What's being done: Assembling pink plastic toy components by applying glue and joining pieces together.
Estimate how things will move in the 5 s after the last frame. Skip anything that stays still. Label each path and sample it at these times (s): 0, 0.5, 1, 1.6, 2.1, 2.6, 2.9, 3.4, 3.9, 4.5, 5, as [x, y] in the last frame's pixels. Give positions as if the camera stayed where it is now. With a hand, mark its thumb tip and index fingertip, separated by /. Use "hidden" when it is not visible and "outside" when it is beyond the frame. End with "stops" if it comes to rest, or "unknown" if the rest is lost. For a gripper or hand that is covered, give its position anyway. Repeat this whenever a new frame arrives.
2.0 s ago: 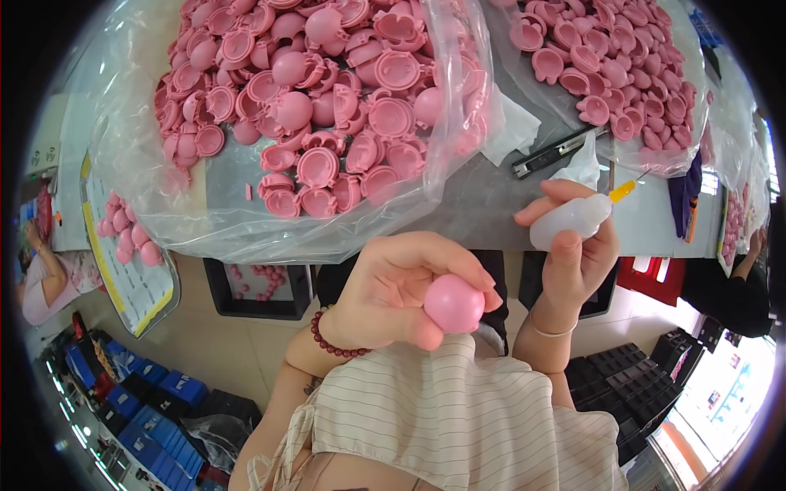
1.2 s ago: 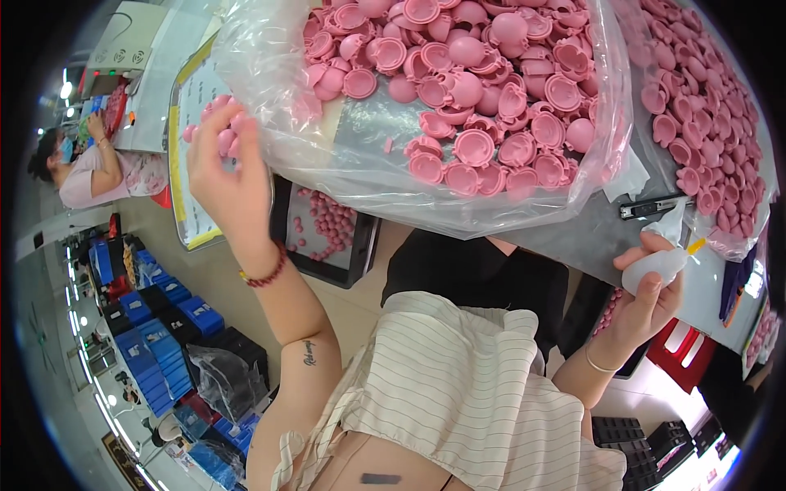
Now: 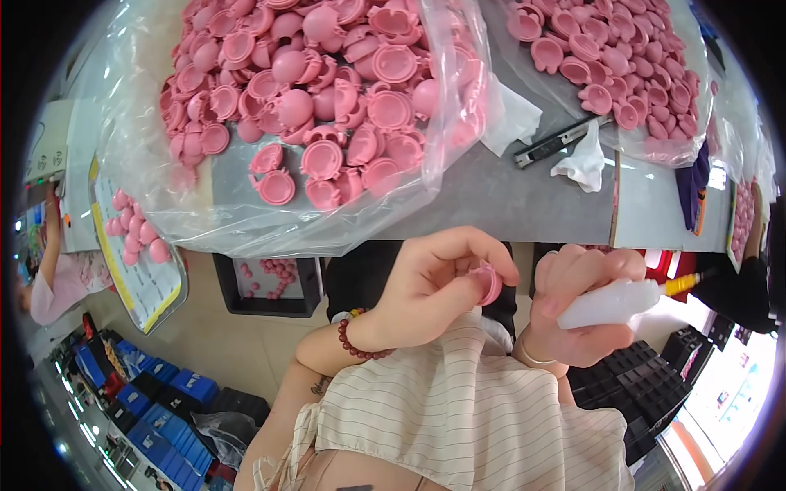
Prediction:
white glue bottle with yellow nozzle: [612, 303] [585, 270] [604, 357] [601, 356] [611, 345] [602, 333] [603, 333] [678, 202] stops
pink plastic half-shell: [485, 284] [494, 272] [493, 275] [495, 278] [496, 281] [494, 270] [489, 267] [473, 275] [491, 281] [466, 262] [472, 266]
pink plastic cap with ears: hidden hidden hidden hidden hidden hidden hidden hidden hidden [555, 237] [532, 198]
left hand: [474, 288]/[511, 271] [480, 305]/[495, 235] [471, 308]/[487, 233] [483, 319]/[481, 239] [483, 327]/[487, 248] [482, 297]/[493, 242] [470, 293]/[482, 245] [450, 297]/[466, 240] [467, 320]/[480, 240] [456, 313]/[457, 225] [462, 310]/[460, 223]
right hand: [623, 366]/[600, 267] [614, 294]/[603, 206] [600, 438]/[607, 317] [596, 437]/[591, 306] [604, 432]/[610, 298] [595, 420]/[607, 293] [608, 414]/[613, 295] [682, 210]/[699, 207] [678, 180]/[695, 183] [560, 245]/[568, 203] [541, 218]/[540, 186]

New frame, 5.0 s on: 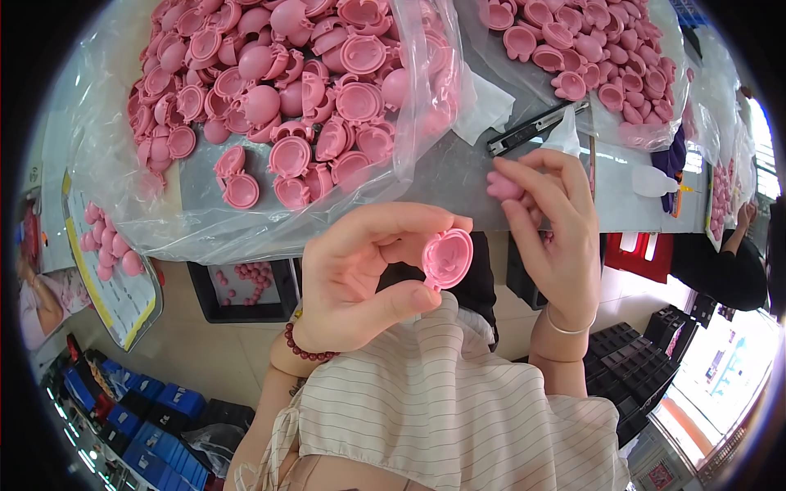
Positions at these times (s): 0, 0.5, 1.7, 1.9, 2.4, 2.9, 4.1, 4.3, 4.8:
white glue bottle with yellow nozzle: [653, 183] [653, 183] [653, 183] [653, 180] [541, 192] [540, 179] [546, 196] [556, 187] [630, 271]
pink plastic half-shell: [447, 258] [461, 257] [450, 261] [448, 271] [436, 274] [415, 283] hidden hidden hidden
pink plastic cap with ears: [505, 185] [493, 268] [444, 276] [442, 280] [438, 281] [418, 291] hidden hidden hidden
pink plastic half-shell: [241, 190] [241, 190] [241, 190] [241, 190] [241, 190] [241, 190] [245, 185] [243, 184] [449, 276]
left hand: [439, 304]/[431, 214] [450, 290]/[454, 220] [452, 322]/[450, 237] [449, 311]/[459, 240] [409, 306]/[458, 246] [393, 328]/[443, 252] [253, 193]/[235, 183] [255, 184]/[246, 172] [414, 302]/[447, 223]
right hand: [515, 205]/[512, 173] [478, 274]/[498, 239] [674, 212]/[690, 218] [648, 174]/[666, 177] [534, 223]/[519, 164] [553, 187]/[513, 153] [569, 199]/[531, 162] [565, 201]/[524, 164] [609, 309]/[627, 230]

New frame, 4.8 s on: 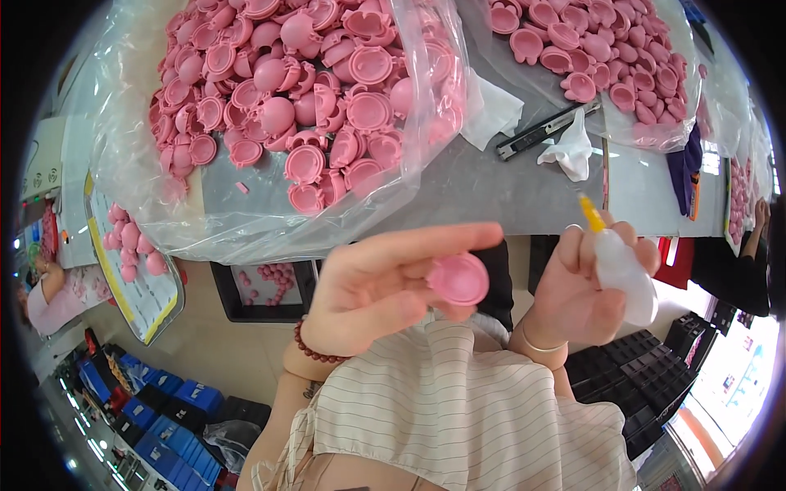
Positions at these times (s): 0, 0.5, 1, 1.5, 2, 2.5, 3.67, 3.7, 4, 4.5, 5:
white glue bottle with yellow nozzle: [624, 275] [572, 355] [576, 348] [577, 341] [588, 322] [621, 334] [662, 208] [662, 205] [665, 183] stops
pink plastic half-shell: [458, 279] [468, 275] [468, 272] [467, 270] [466, 267] [458, 263] [432, 278] [431, 276] [436, 267] [447, 252] [466, 262]
pink plastic cap with ears: [578, 87] [578, 87] [578, 87] [578, 87] [578, 87] [578, 87] [606, 125] [591, 152] [514, 193] [510, 199] [481, 264]
left hand: [421, 303]/[456, 228] [450, 309]/[464, 237] [455, 312]/[463, 236] unknown
right hand: [617, 314]/[637, 234] [565, 442]/[558, 317] [545, 423]/[554, 309] [552, 417]/[560, 298] [571, 401]/[578, 286] [619, 379]/[648, 297] [590, 135]/[601, 105] [582, 160]/[592, 128] [524, 213]/[526, 181] [529, 218]/[527, 181] [477, 276]/[492, 241]

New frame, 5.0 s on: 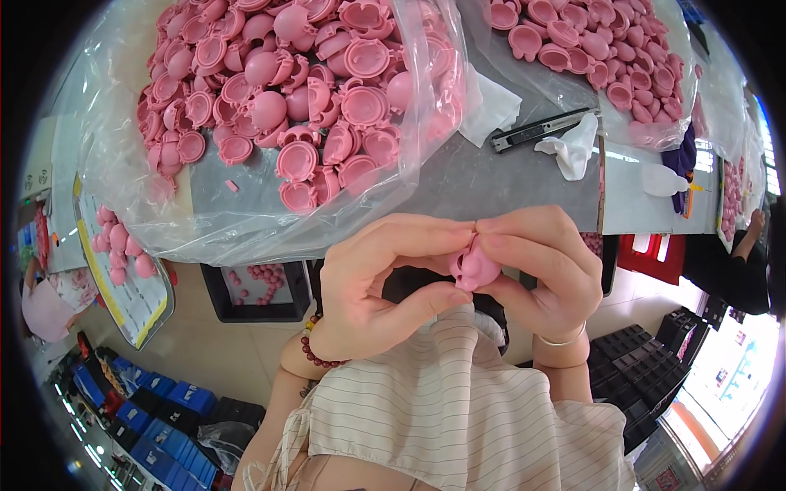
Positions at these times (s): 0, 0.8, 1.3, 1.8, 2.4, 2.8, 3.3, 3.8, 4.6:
white glue bottle with yellow nozzle: [663, 182] [663, 182] [665, 169] [595, 191] [572, 187] [574, 191] [589, 193] [624, 306] [566, 355]
pink plastic half-shell: [463, 263] [457, 264] [419, 282] [413, 289] [117, 239] hidden hidden hidden hidden
pink plastic cap with ears: [479, 264] [449, 277] [409, 294] [405, 302] [121, 238] hidden hidden hidden hidden
pink plastic half-shell: [297, 196] [297, 196] [297, 196] [297, 196] [297, 196] [297, 196] [280, 190] [439, 322] [475, 276]
left hand: [457, 289]/[459, 234] [465, 319]/[460, 240] [391, 322]/[431, 247] [384, 344]/[449, 258] [121, 244]/[106, 227] [130, 227]/[111, 212] [288, 194]/[287, 166] [444, 320]/[459, 300] [466, 332]/[462, 237]
right hand: [474, 276]/[489, 240] [601, 250]/[607, 253] [662, 174]/[679, 174] [617, 207]/[591, 145] [602, 196]/[575, 147] [607, 201]/[577, 144] [615, 210]/[587, 150] [635, 350]/[639, 259] [531, 427]/[547, 321]

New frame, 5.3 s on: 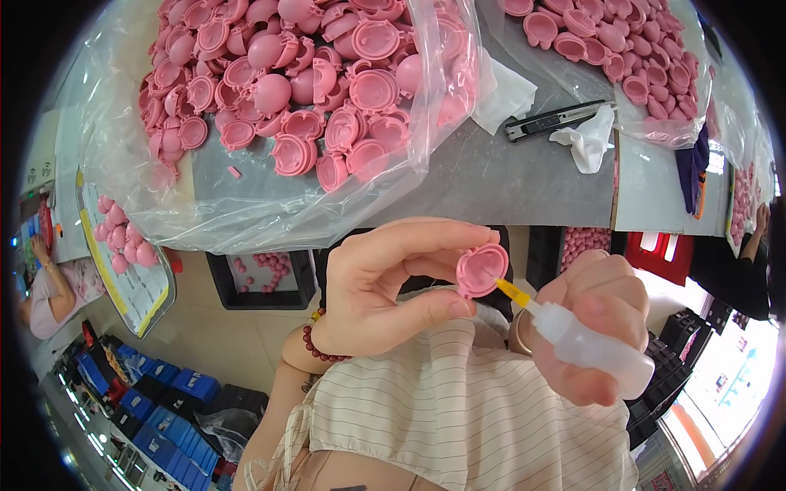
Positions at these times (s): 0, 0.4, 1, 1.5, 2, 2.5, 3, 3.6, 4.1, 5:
white glue bottle with yellow nozzle: [592, 347] [598, 338] [638, 332] [682, 184] stops
pink plastic half-shell: [481, 270] [481, 273] [482, 260] [459, 258] [445, 258] [450, 251] [455, 253] [474, 243] [484, 257] [499, 258]
pink plastic cap with ears: [635, 88] [635, 88] [635, 88] [635, 88] [652, 93] [586, 200] [565, 194] [546, 225] [503, 254] [513, 258]
left hand: [469, 320]/[475, 236] [465, 309]/[478, 238] [475, 318]/[464, 218] [439, 287]/[451, 199] [423, 297]/[429, 194] [433, 302]/[435, 194] [433, 312]/[443, 202] [464, 287]/[455, 198] [480, 281]/[484, 223] [490, 297]/[498, 233]
right hand: [587, 431]/[587, 300] [574, 420]/[589, 304] [632, 372]/[638, 280] [681, 187]/[704, 195] [641, 108]/[644, 93] [583, 186]/[585, 176] [564, 210]/[554, 203] [532, 247]/[550, 205] [488, 280]/[520, 241] [494, 272]/[528, 252]

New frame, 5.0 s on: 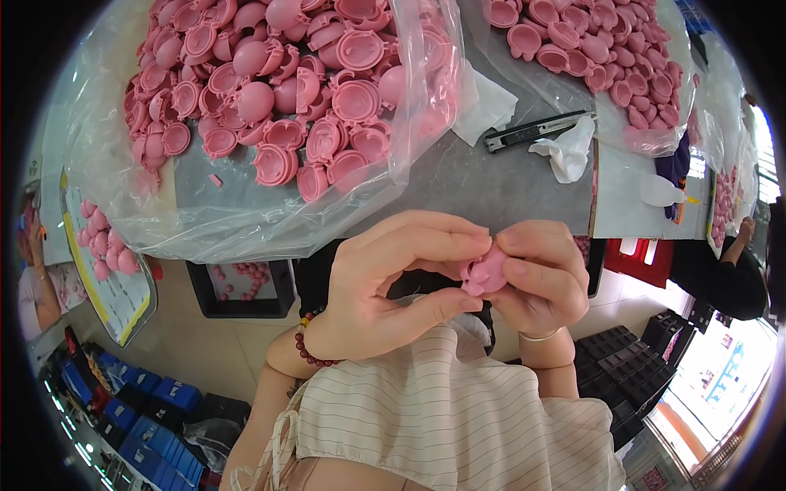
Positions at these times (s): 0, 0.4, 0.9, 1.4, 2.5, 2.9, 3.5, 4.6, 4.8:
white glue bottle with yellow nozzle: [660, 191] [660, 191] [660, 191] [660, 215] [555, 207] [574, 257] [576, 275] [576, 350] [571, 348]
pink plastic half-shell: [475, 269] [466, 255] [450, 271] [418, 263] hidden hidden hidden hidden hidden
pink plastic cap with ears: [488, 270] [463, 269] [451, 286] [420, 273] hidden hidden hidden hidden hidden
pink plastic half-shell: [219, 142] [219, 142] [219, 142] [219, 142] [219, 142] [409, 290] [457, 266] [465, 271] [469, 274]
left hand: [467, 307]/[474, 245] [473, 321]/[466, 231] [461, 329]/[450, 255] [373, 328]/[442, 209] [192, 174]/[175, 155] [385, 292]/[387, 278] [448, 310]/[444, 215] [456, 311]/[448, 231] [458, 319]/[452, 236]
right hand: [470, 282]/[503, 263] [474, 289]/[491, 291] [674, 233]/[686, 237] [670, 220]/[661, 176] [590, 215]/[537, 162] [594, 289]/[524, 208] [594, 308]/[574, 213] [542, 427]/[557, 310] [537, 427]/[553, 307]

